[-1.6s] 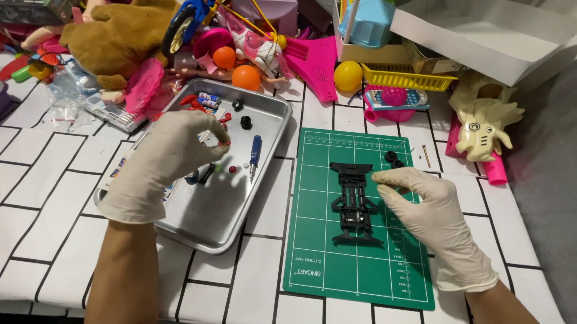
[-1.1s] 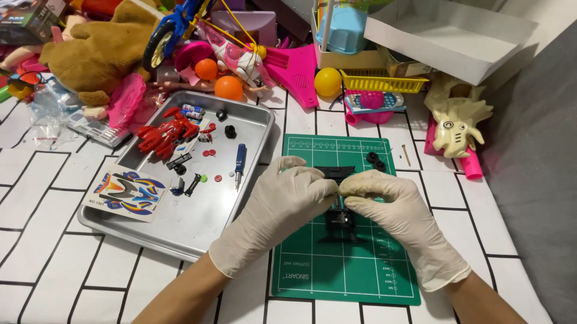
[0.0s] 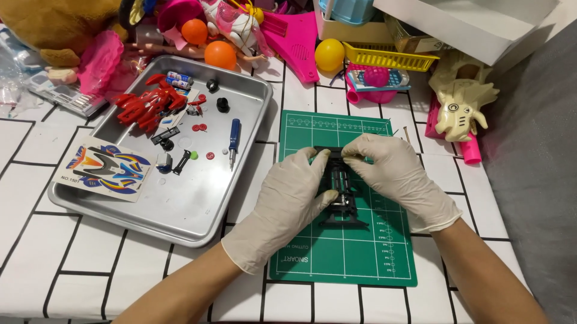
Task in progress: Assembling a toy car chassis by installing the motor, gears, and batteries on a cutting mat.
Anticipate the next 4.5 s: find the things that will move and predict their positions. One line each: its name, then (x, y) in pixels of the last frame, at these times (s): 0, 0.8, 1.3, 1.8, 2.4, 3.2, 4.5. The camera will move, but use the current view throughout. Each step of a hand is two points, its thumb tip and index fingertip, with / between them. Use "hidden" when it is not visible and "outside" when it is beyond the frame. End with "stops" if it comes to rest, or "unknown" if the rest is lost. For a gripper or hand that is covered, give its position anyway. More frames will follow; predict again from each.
left hand: (333, 193)/(329, 149) (331, 191)/(330, 159) (331, 191)/(329, 157) (333, 189)/(329, 155) (336, 192)/(333, 157) (335, 192)/(333, 159) (287, 126)/(299, 106)
right hand: (350, 157)/(343, 154) (347, 159)/(345, 160) (347, 158)/(348, 159) (346, 160)/(346, 160) (342, 158)/(339, 161) (346, 164)/(341, 157) (376, 160)/(375, 140)

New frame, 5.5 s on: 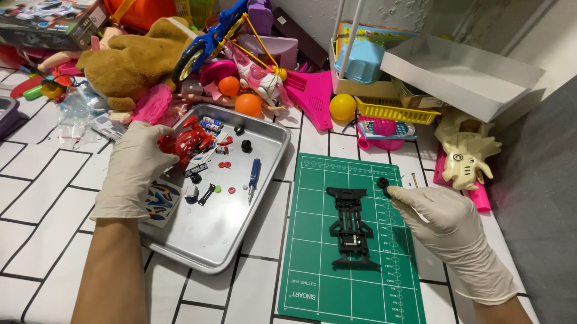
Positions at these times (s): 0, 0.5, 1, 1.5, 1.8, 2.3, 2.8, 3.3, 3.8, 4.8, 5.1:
red toy car body shell: (187, 142) (187, 119) (200, 121) (203, 134) (198, 136) (186, 130) (186, 138) (179, 141) stops
left hand: (177, 159)/(173, 131) (170, 123)/(169, 105) (180, 126)/(180, 114) (185, 134)/(185, 123) (182, 135)/(180, 124) (179, 142)/(172, 132) (179, 148)/(168, 138) (169, 157)/(168, 141) (202, 169)/(211, 167) (250, 173)/(248, 169) (299, 198)/(305, 188)
right hand: (392, 203)/(392, 189) (392, 204)/(390, 191) (391, 205)/(389, 190) (391, 205)/(390, 191) (390, 205)/(389, 191) (392, 203)/(389, 190) (391, 203)/(389, 190) (390, 204)/(388, 190) (392, 204)/(389, 191) (387, 205)/(387, 193) (375, 207)/(373, 203)

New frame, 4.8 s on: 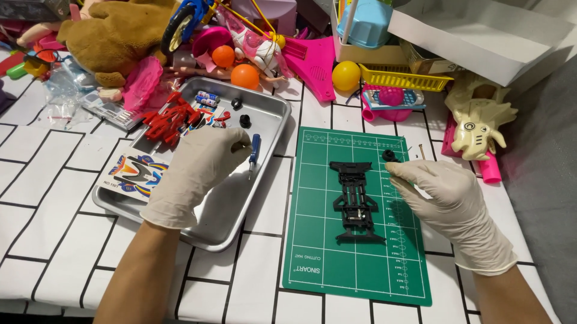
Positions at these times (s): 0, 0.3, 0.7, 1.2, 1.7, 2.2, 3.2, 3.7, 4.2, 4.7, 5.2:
small black plastic clip: hidden hidden hidden hidden hidden hidden (228, 141) (232, 159) stops
left hand: (246, 149)/(244, 146) (297, 174)/(303, 164) (344, 215)/(342, 203) (346, 224)/(341, 210) (202, 132)/(208, 119) (207, 129)/(205, 130) (221, 140)/(225, 140) (222, 156)/(225, 157) (304, 190)/(317, 187) (349, 208)/(361, 208) (353, 210)/(354, 209)
right hand: (390, 180)/(389, 167) (377, 182)/(375, 177) (349, 213)/(353, 198) (348, 214)/(350, 205) (370, 189)/(368, 188) (375, 187)/(374, 181) (376, 187)/(375, 178) (377, 186)/(376, 176) (380, 179)/(379, 179) (386, 178)/(383, 175) (384, 179)/(383, 173)

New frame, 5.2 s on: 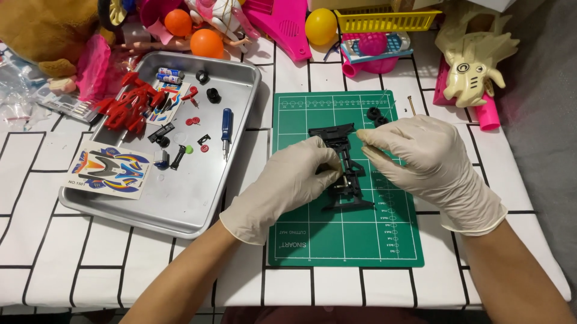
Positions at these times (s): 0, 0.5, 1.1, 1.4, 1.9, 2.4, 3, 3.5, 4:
left hand: (337, 176)/(338, 175) (335, 176)/(336, 179) (338, 171)/(339, 167) (335, 192)/(329, 163) (334, 217)/(328, 163) (330, 214)/(326, 167) stops
right hand: (364, 140)/(360, 133) (362, 141)/(361, 131) (364, 141)/(363, 132) (358, 176)/(350, 167) (350, 191)/(340, 183) (350, 190)/(340, 182) (347, 192)/(340, 185) (347, 187)/(339, 178) (350, 189)/(343, 188)

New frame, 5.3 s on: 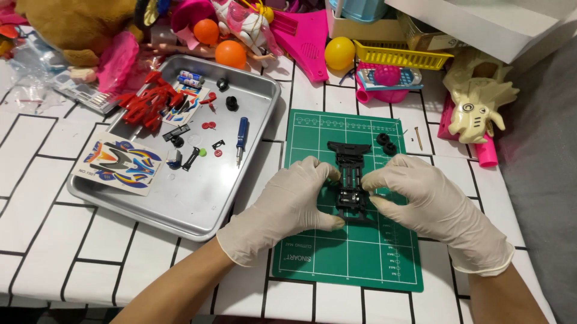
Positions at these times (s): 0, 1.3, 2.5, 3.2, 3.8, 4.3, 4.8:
small silver motor: (174, 159) (235, 129) (353, 184) (355, 197) (352, 196) stops
tiny white pinion gear: hidden hidden (371, 187) (374, 202) hidden hidden hidden
left hand: (342, 229)/(334, 175) (235, 137)/(245, 119) (352, 194)/(362, 167) (352, 200)/(367, 180) (351, 200)/(364, 184) (342, 196)/(362, 186) (341, 194)/(360, 185)
right hand: (373, 195)/(365, 190) (381, 182)/(378, 172) (369, 193)/(369, 181) (368, 209)/(373, 198) (364, 207)/(366, 198) stops

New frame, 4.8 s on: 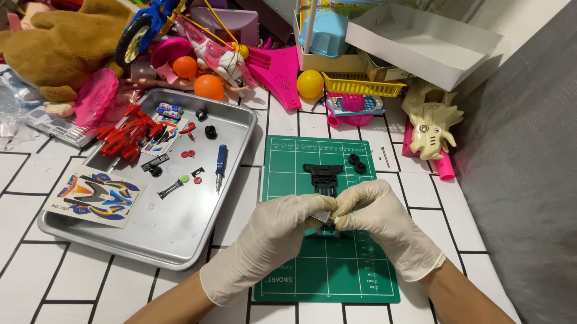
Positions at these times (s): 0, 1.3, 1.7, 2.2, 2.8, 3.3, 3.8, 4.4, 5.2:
small silver motor: (322, 216) hidden hidden hidden hidden hidden hidden hidden (333, 230)
left hand: (316, 214)/(331, 204) (335, 213)/(344, 211) (330, 209)/(344, 209) (342, 223)/(344, 214) (339, 221)/(342, 209) (338, 226)/(342, 214) (336, 227)/(344, 217) (338, 230)/(345, 219) (345, 231)/(343, 206)
right hand: (338, 228)/(338, 213) (328, 236)/(327, 186) (329, 239)/(309, 212) (332, 242)/(313, 221) (325, 236)/(306, 215) (322, 238)/(306, 209) (323, 240)/(312, 221) (322, 242)/(311, 220) (354, 235)/(312, 239)

